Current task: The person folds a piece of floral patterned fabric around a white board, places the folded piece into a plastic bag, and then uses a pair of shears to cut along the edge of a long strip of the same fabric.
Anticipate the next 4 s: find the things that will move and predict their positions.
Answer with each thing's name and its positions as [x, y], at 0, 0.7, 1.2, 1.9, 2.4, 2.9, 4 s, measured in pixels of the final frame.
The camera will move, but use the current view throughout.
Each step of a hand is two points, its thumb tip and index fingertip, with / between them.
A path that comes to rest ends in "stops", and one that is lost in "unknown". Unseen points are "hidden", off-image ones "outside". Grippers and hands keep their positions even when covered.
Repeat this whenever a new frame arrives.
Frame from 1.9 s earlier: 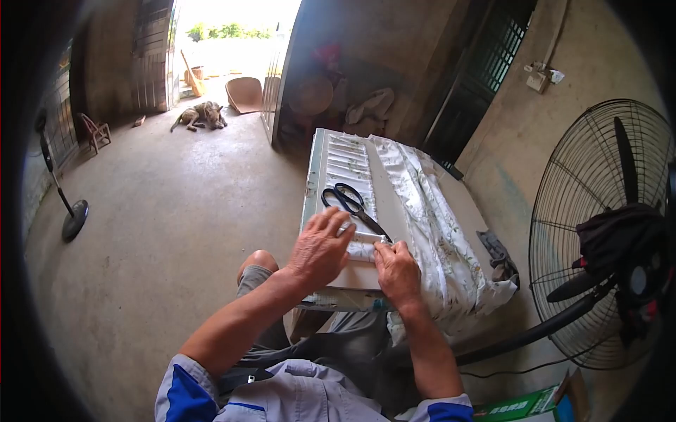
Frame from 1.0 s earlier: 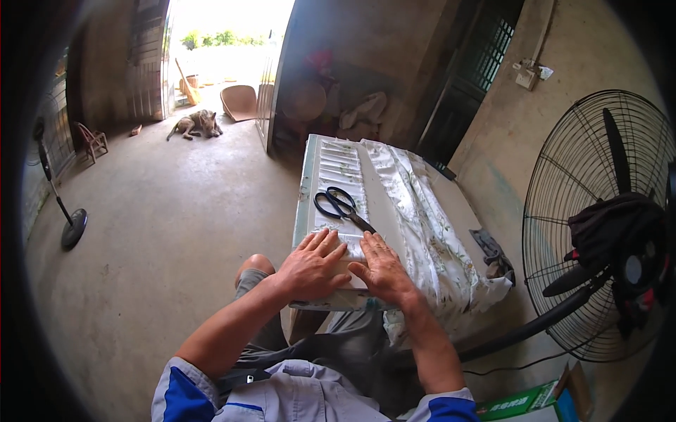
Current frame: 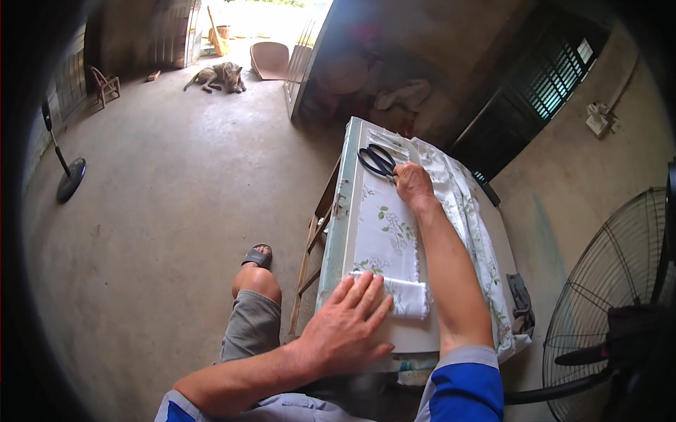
floral fabric strip wrapped around a white board: [387, 264] [392, 265] [389, 262] [381, 300] [381, 304] [386, 287] [394, 272]
left hand: [389, 346]/[389, 297] [389, 349]/[391, 301] [376, 332]/[387, 291] [359, 346]/[373, 320] [344, 336]/[360, 315] [351, 305]/[351, 284] [371, 299]/[386, 267]
right hand: [400, 174]/[395, 175] [402, 174]/[402, 164] [391, 313]/[395, 287] [395, 348]/[402, 322] [406, 339]/[414, 315] [412, 312]/[430, 286] [405, 295]/[424, 277]

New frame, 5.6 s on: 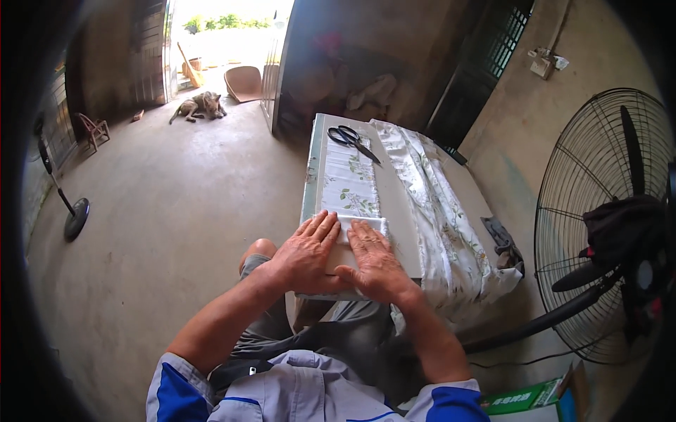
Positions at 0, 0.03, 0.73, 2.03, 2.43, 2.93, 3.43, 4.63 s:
floral fabric strip wrapped around a white board: [350, 216] [350, 216] [350, 216] [354, 245] [355, 242] [356, 228] [355, 222] [359, 206]
left hand: [345, 280]/[336, 223] [346, 279]/[335, 223] [345, 280]/[336, 222] [329, 278]/[334, 255] [327, 261]/[331, 245] [332, 243]/[324, 223] [334, 239]/[320, 204] [380, 267]/[368, 224]
right hand: [335, 270]/[352, 228] [340, 271]/[357, 229] [352, 248]/[365, 219] [381, 280]/[385, 253] [384, 266]/[388, 244] [382, 249]/[398, 225] [380, 242]/[399, 221] [373, 250]/[386, 224]

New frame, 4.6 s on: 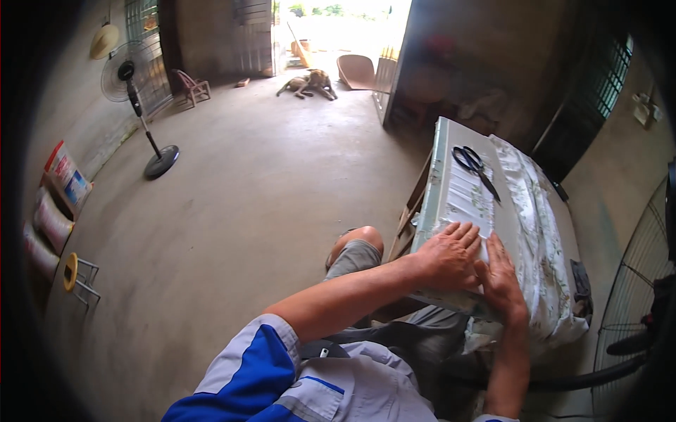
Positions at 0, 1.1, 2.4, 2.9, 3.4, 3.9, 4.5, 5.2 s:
floral fabric strip wrapped around a white board: [472, 218] [469, 235] [462, 246] [461, 259] [463, 257] [465, 250] [468, 237] [473, 235]
left hand: [476, 283]/[475, 238] [459, 299]/[467, 237] [444, 282]/[453, 249] [435, 290]/[451, 260] [430, 270]/[444, 254] [437, 254]/[440, 239] [442, 245]/[441, 209] [465, 264]/[475, 238]
right hand: [476, 264]/[490, 242] [468, 268]/[485, 243] [463, 284]/[478, 259] [471, 304]/[482, 275] [479, 291]/[491, 267] [485, 274]/[500, 253] [485, 262]/[505, 244] [482, 256]/[485, 251]

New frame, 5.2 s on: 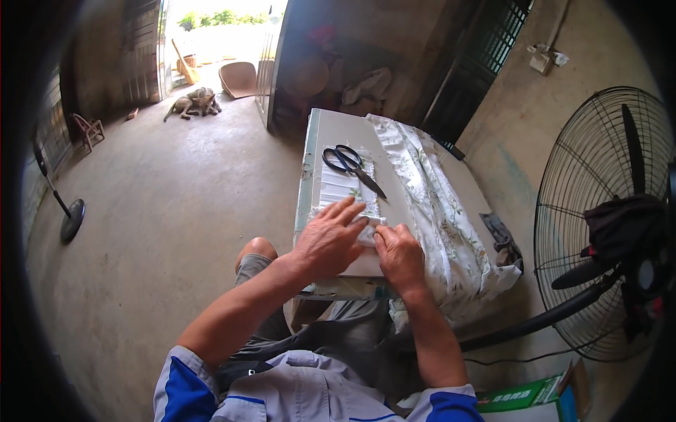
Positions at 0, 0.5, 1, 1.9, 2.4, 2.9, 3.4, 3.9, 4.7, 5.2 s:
black-handled shears: [353, 168] [353, 168] [353, 168] [353, 168] [353, 168] [353, 168] [353, 168] [353, 168] [353, 168] [350, 191]
floral fabric strip wrapped around a white board: [360, 218] [346, 205] [349, 218] [351, 227] [352, 253] [353, 247] [354, 231] [348, 223] [339, 211] [343, 212]
left hand: [359, 250]/[363, 222] [362, 256]/[367, 226] [347, 272]/[330, 219] [341, 285]/[336, 232] [337, 289]/[336, 256] [323, 263]/[328, 246] [328, 244]/[320, 216] [328, 238]/[315, 202] [358, 268]/[360, 229] [360, 270]/[357, 227]
right hand: [376, 237]/[378, 231] [333, 238]/[349, 210] [349, 244]/[368, 213] [356, 257]/[370, 228] [374, 288]/[376, 256] [382, 265]/[390, 232] [377, 248]/[397, 221] [377, 239]/[381, 221] [342, 247]/[351, 217] [361, 214]/[364, 199]

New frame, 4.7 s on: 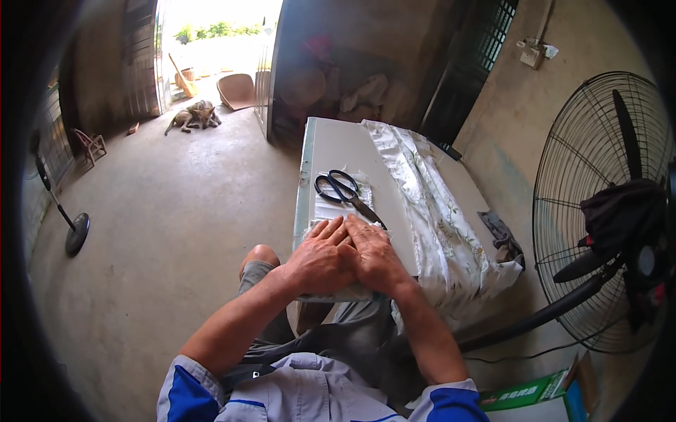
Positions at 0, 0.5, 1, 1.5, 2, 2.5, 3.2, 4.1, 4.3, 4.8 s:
black-handled shears: [349, 196] [346, 195] [348, 170] stops
floral fabric strip wrapped around a white board: [336, 215] [340, 216] [352, 221] [337, 212] [350, 233] [349, 245] [352, 239] [350, 224] [356, 220] [351, 213]
left hand: [357, 270]/[357, 232] [359, 272]/[355, 230] [365, 273]/[358, 231] [360, 273]/[355, 232] [353, 284]/[357, 249] [331, 284]/[339, 258] [324, 257]/[329, 235] [331, 236]/[323, 202] [353, 250]/[354, 220] [354, 252]/[355, 223]
right hand: [340, 250]/[348, 221] [358, 217]/[360, 203] [363, 171]/[355, 172] [356, 223]/[355, 203] [367, 282]/[369, 251] [375, 286]/[374, 259] [381, 260]/[383, 237] [377, 237]/[378, 227] [373, 236]/[375, 228] [359, 241]/[360, 218]

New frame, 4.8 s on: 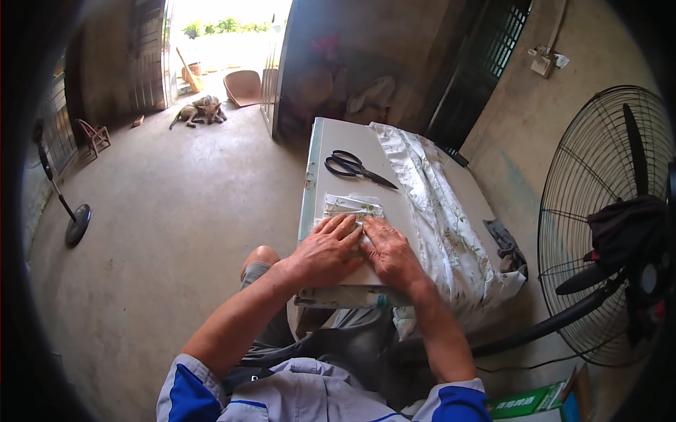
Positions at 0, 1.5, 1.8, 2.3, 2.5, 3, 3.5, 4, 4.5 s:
floral fabric strip wrapped around a white board: [356, 218] [364, 242] [359, 245] [371, 251] [362, 249] [359, 244] [358, 252] [359, 262] [362, 244]
left hand: [357, 259]/[360, 229] [366, 294]/[363, 249] [362, 293]/[360, 249] [367, 294]/[366, 249] [362, 293]/[363, 249] [362, 292]/[363, 248] [359, 293]/[361, 256] [336, 289]/[346, 270] [336, 252]/[340, 223]
right hand: [363, 247]/[365, 224] [364, 205]/[368, 198] [351, 212]/[348, 205] [346, 219]/[337, 210] [348, 228]/[341, 216] [370, 250]/[367, 230] [370, 289]/[369, 264] [384, 290]/[380, 263] [384, 258]/[394, 228]

